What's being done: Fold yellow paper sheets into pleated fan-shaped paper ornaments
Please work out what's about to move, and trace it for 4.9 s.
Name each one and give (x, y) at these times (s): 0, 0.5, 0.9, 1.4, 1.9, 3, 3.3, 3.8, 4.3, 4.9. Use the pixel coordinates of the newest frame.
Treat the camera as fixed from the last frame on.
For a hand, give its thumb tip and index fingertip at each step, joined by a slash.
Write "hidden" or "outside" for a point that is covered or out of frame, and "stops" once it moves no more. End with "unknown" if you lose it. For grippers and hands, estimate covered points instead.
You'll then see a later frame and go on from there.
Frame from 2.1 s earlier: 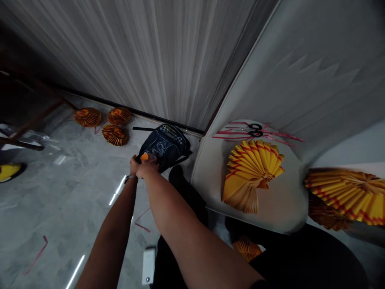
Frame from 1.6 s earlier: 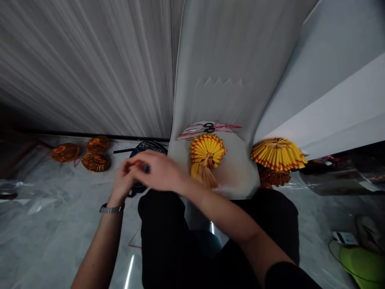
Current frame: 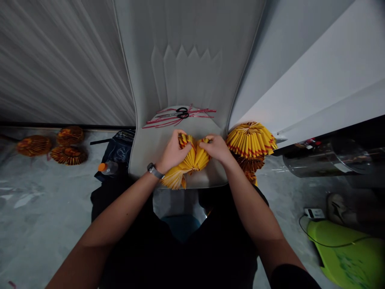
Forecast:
left hand: (189, 144)/(186, 135) (198, 153)/(193, 133) (194, 152)/(191, 135) (192, 151)/(189, 133) (190, 148)/(188, 135) (191, 149)/(193, 138) (195, 154)/(192, 136) (194, 155)/(193, 138) (194, 159)/(195, 139) (194, 164)/(193, 139)

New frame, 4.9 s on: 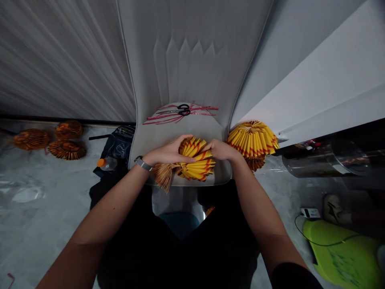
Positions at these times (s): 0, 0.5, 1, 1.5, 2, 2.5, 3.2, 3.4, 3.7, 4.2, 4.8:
left hand: (195, 162)/(194, 136) (192, 160)/(195, 137) (192, 158)/(194, 137) (195, 156)/(193, 137) (194, 153)/(191, 135) (189, 143)/(188, 133) (176, 168)/(180, 154) (180, 169)/(181, 155) (190, 173)/(185, 146) (195, 172)/(197, 147) (192, 168)/(194, 153)
right hand: (204, 156)/(196, 157) (205, 153)/(200, 151) (205, 154)/(201, 152) (201, 149)/(202, 146) (213, 155)/(205, 151) (188, 164)/(183, 156) (195, 162)/(184, 159) (195, 163)/(188, 156) (194, 165)/(188, 160) (202, 157)/(198, 159) (202, 157)/(192, 156)

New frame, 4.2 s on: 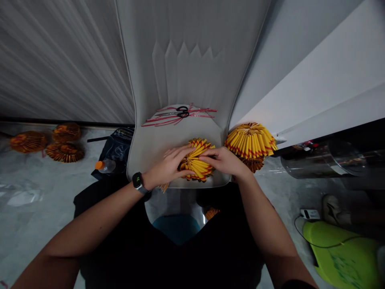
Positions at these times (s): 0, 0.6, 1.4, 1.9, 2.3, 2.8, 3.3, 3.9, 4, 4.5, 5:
left hand: (193, 174)/(195, 148) (191, 170)/(193, 154) (189, 170)/(190, 156) (189, 169)/(191, 156) (189, 168)/(189, 156) (191, 168)/(191, 150) (191, 168)/(190, 149) (193, 172)/(193, 151) (193, 173)/(194, 152) (193, 174)/(198, 157) (195, 176)/(199, 156)
right hand: (200, 159)/(197, 161) (201, 159)/(191, 157) (209, 160)/(204, 156) (206, 159)/(201, 159) (218, 152)/(210, 150) (193, 162)/(190, 156) (191, 163)/(191, 156) (203, 155)/(200, 155) (203, 157)/(201, 157) (202, 163)/(197, 161) (203, 160)/(201, 164)

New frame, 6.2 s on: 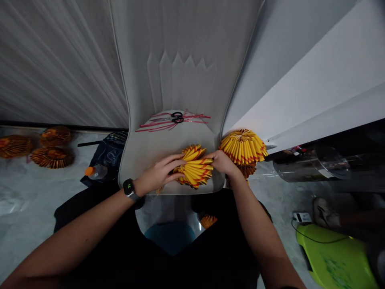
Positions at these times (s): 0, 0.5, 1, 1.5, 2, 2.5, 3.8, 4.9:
right hand: (208, 165)/(198, 163) (205, 165)/(197, 163) (211, 155)/(206, 149) (207, 159)/(206, 154) (204, 164)/(197, 162) (209, 165)/(199, 164) (194, 170)/(192, 167) (208, 160)/(210, 156)

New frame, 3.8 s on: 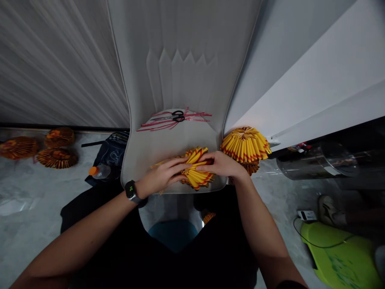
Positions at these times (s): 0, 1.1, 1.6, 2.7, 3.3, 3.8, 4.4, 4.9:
left hand: (185, 179)/(192, 166) (183, 179)/(192, 169) (184, 181)/(193, 166) (185, 180)/(191, 165) (186, 180)/(194, 171) (192, 191)/(197, 171) (189, 184)/(195, 166) (190, 183)/(195, 168)
right hand: (196, 169)/(194, 166) (210, 159)/(212, 155) (206, 164)/(199, 163) (195, 169)/(189, 169) (206, 157)/(200, 155) (215, 162)/(209, 158) (214, 169)/(203, 166) (217, 160)/(206, 157)

